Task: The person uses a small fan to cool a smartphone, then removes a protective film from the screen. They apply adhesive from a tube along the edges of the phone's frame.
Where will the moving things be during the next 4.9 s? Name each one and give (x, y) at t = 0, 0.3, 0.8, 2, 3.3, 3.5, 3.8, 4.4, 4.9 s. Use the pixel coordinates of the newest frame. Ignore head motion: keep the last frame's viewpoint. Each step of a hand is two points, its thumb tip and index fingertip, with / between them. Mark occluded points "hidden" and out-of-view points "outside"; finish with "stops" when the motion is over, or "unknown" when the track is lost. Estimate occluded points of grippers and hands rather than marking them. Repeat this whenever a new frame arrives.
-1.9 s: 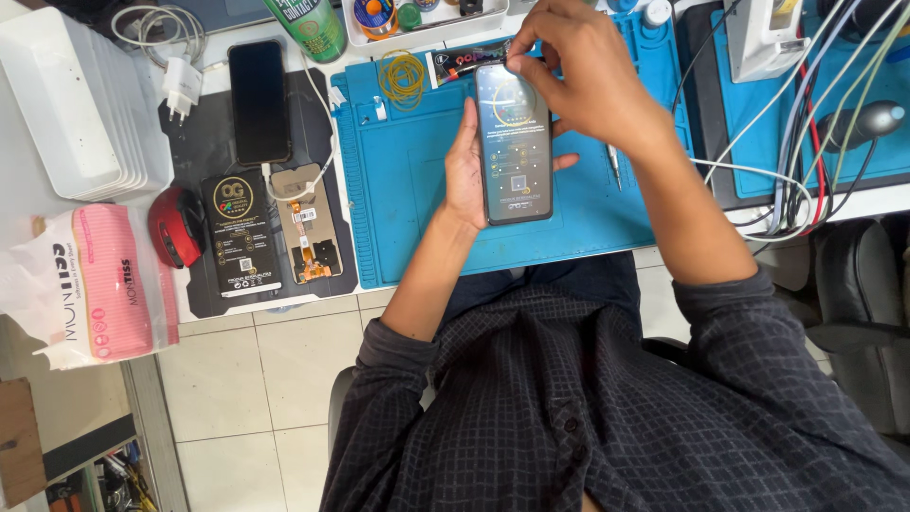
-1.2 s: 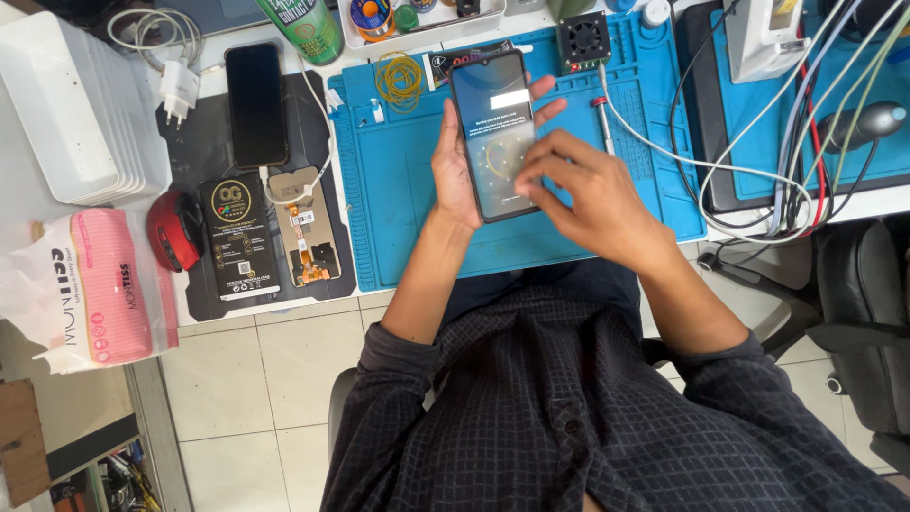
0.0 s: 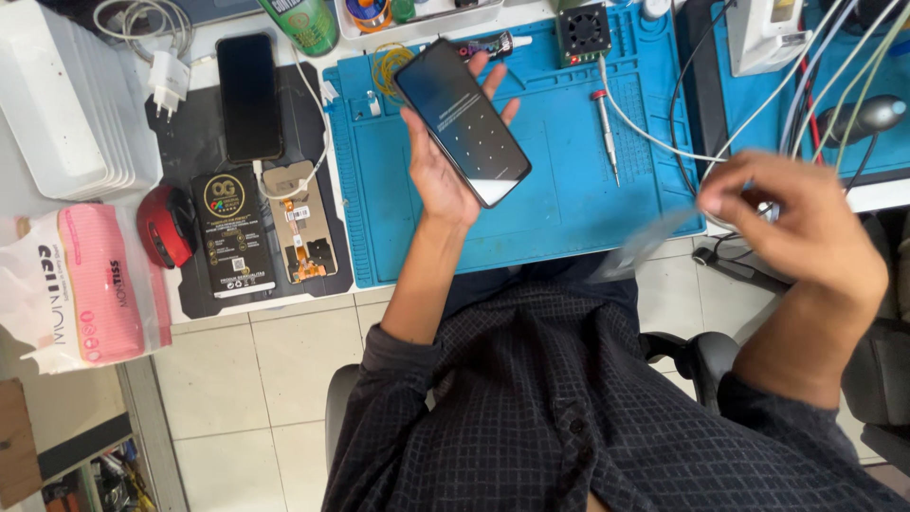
smartphone under repair: (462, 124) (474, 170) (477, 186) (480, 188) (489, 180) (490, 180) (486, 170) (504, 180) (507, 186)
clear protective film with gold logo: (651, 239) (610, 75) (474, 100) (333, 49) (400, 97) stops
left hand: (402, 112)/(454, 60) (420, 164)/(434, 117) (416, 188)/(446, 135) (419, 190)/(452, 140) (427, 178)/(462, 129) (427, 179)/(463, 130) (424, 173)/(455, 121) (460, 180)/(436, 138) (486, 234)/(448, 161)
right hand: (704, 205)/(702, 201) (659, 29)/(663, 24) (542, 88)/(535, 81) (381, 1)/outside (484, 99)/(472, 88) (493, 93)/(477, 79) (494, 120)/(507, 78) (554, 219)/(541, 110) (555, 223)/(530, 130)

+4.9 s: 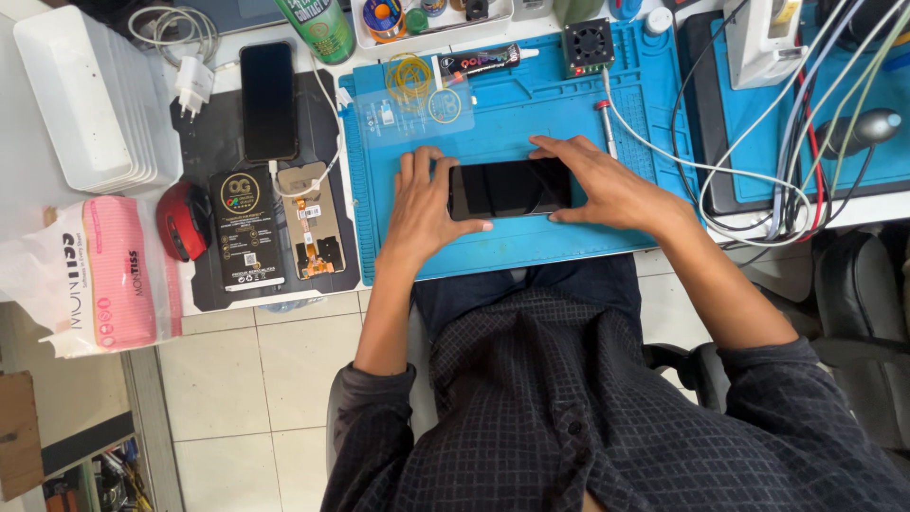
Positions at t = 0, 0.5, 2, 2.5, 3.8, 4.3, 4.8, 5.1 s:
clear protective film with gold logo: (412, 112) (421, 106) (486, 130) (484, 122) (398, 102) (388, 108) (404, 120) (381, 114)
left hand: (488, 236)/(453, 165) (401, 117)/(391, 63) (474, 99)/(490, 78) (469, 94)/(490, 103) (384, 95)/(373, 90) (371, 93)/(353, 77) (400, 113)/(392, 87) (434, 125)/(422, 94)
right hand: (555, 226)/(532, 136) (549, 202)/(539, 129) (516, 137)/(493, 125) (503, 136)/(516, 83) (500, 142)/(502, 84) (536, 220)/(527, 135) (536, 221)/(527, 130) (513, 115)/(511, 69)

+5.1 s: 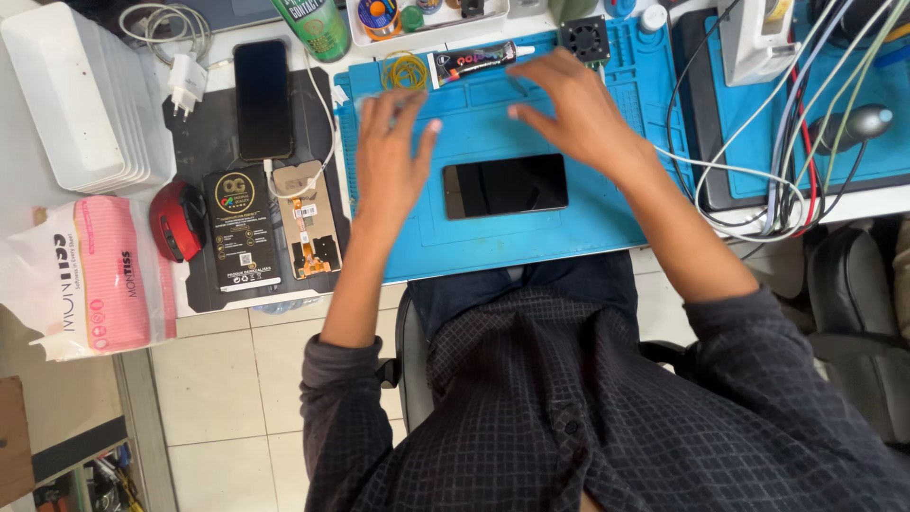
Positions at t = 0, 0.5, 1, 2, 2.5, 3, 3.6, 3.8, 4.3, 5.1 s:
black adhesive tube: (472, 61) (497, 41) (542, 63) (542, 65) (547, 62) (544, 61) (544, 68) (545, 71) (571, 57) (575, 61)
small white tube cap: (525, 51) (511, 109) (484, 113) (479, 114) (479, 114) (478, 113) (478, 122) (472, 119) (469, 106) (465, 93)
left hand: (438, 127)/(426, 96) (492, 116)/(473, 97) (487, 121)/(478, 107) (483, 114)/(479, 128) (309, 78)/(228, 47) (297, 89)/(215, 75) (490, 126)/(480, 111) (482, 123)/(476, 118) (475, 115)/(470, 108) (467, 99)/(460, 93)
right hand: (516, 118)/(515, 72) (503, 76)/(508, 69) (505, 90)/(504, 92) (501, 96)/(499, 91) (504, 89)/(502, 87) (503, 89)/(502, 89) (503, 102)/(503, 94) (504, 102)/(506, 93) (528, 76)/(526, 73) (531, 75)/(533, 60)

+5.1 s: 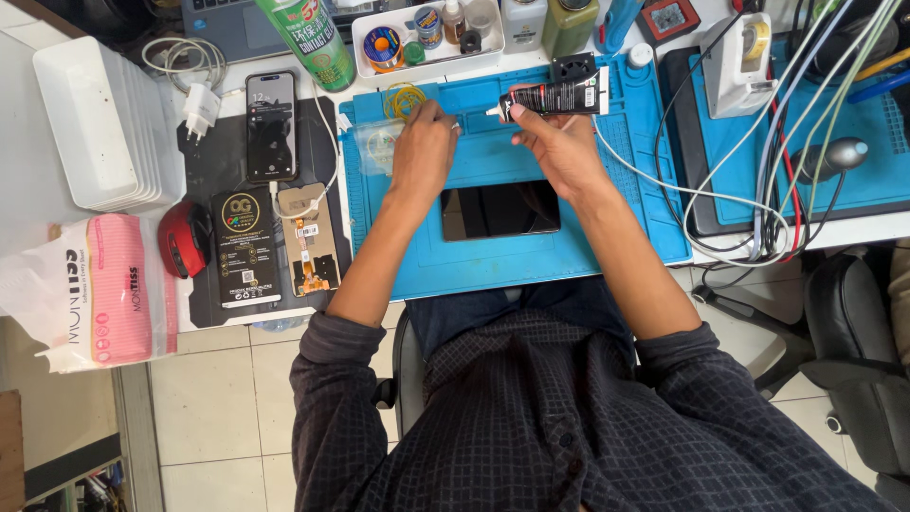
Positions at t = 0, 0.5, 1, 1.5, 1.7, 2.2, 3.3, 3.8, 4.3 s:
smartphone under repair: (500, 210) (500, 210) (519, 191) (483, 181) (490, 186) (486, 192) (497, 200) stops
black adhesive tube: (555, 100) (548, 104) (558, 109) (592, 143) (581, 164) (579, 178) (602, 167) (588, 178) (564, 208)
left hand: (458, 132)/(451, 126) (463, 255)/(444, 168) (496, 223)/(452, 129) (428, 140)/(487, 103) (432, 148)/(497, 114) (429, 156)/(500, 127) (438, 157)/(526, 152) (454, 173)/(514, 155) (455, 184)/(505, 165)
right hand: (516, 110)/(518, 97) (512, 117)/(511, 105) (517, 119)/(517, 101) (541, 135)/(550, 113) (530, 145)/(546, 125) (538, 158)/(551, 141) (558, 150)/(571, 127) (539, 157)/(556, 139) (516, 178)/(535, 175)

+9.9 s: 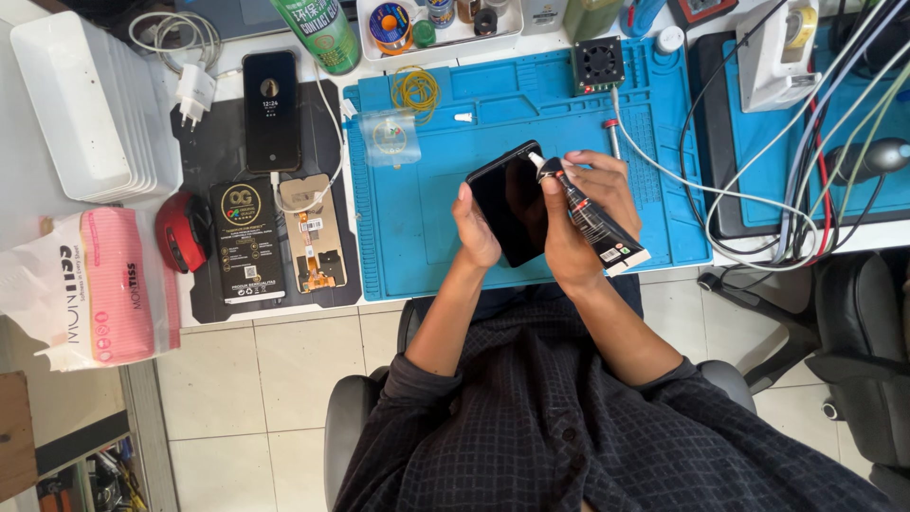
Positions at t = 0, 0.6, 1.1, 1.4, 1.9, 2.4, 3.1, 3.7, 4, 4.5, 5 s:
black adhesive tube: (591, 218) (594, 216) (598, 215) (598, 212) (601, 213) (602, 213) (647, 142) (648, 108) stops
left hand: (462, 181)/(518, 158) (460, 183)/(516, 158) (462, 183)/(518, 160) (461, 183)/(514, 159) (462, 183)/(515, 159) (462, 182)/(517, 159) (468, 154)/(550, 171) stops
right hand: (545, 177)/(562, 178) (547, 175)/(564, 177) (551, 172)/(568, 177) (551, 172)/(570, 176) (553, 170)/(571, 175) (557, 170)/(574, 174) (582, 141)/(594, 117) (583, 126)/(585, 109) stops

